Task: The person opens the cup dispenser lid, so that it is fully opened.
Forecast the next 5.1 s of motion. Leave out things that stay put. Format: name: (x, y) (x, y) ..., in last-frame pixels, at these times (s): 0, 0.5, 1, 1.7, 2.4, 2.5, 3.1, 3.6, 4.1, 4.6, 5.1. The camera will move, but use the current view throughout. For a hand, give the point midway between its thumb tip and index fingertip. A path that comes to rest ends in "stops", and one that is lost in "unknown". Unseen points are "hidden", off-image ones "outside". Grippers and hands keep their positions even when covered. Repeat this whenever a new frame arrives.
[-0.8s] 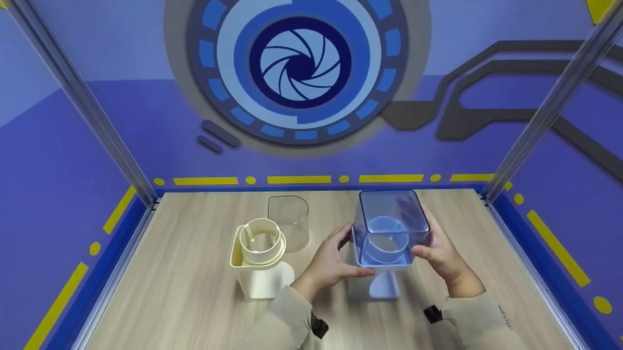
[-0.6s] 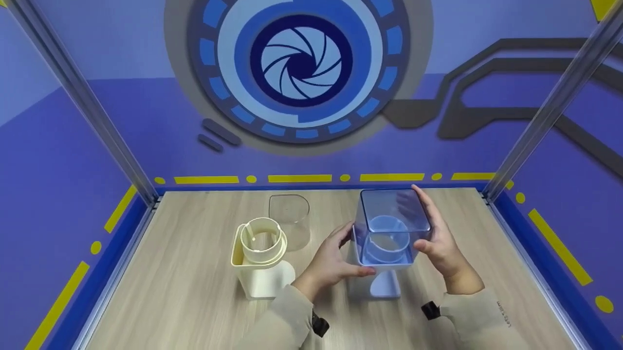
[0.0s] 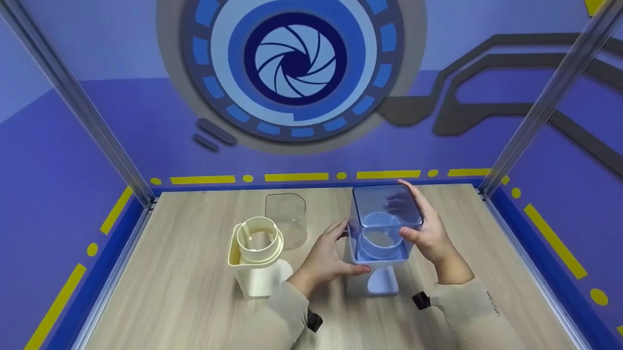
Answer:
translucent blue dispenser lid: (385, 221) (386, 220) (387, 221) (388, 218) (386, 218) (386, 218) (386, 218) (386, 218) (387, 212) (400, 194) (408, 177)
right hand: (399, 207) (400, 208) (403, 209) (403, 208) (403, 208) (405, 207) (406, 206) (405, 209) (408, 204) (424, 185) (436, 174)

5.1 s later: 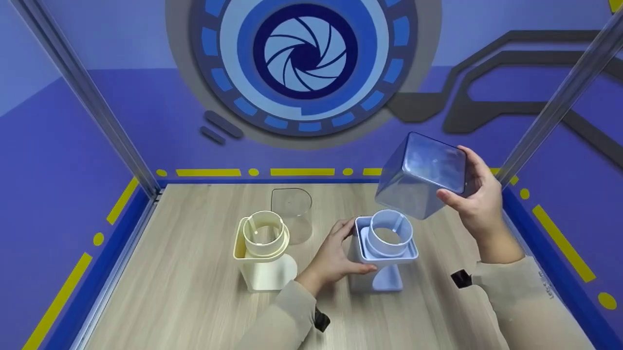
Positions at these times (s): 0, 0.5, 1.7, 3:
translucent blue dispenser lid: (421, 175) (414, 169) (387, 194) (385, 199)
right hand: (446, 173) (437, 173) (402, 199) unknown

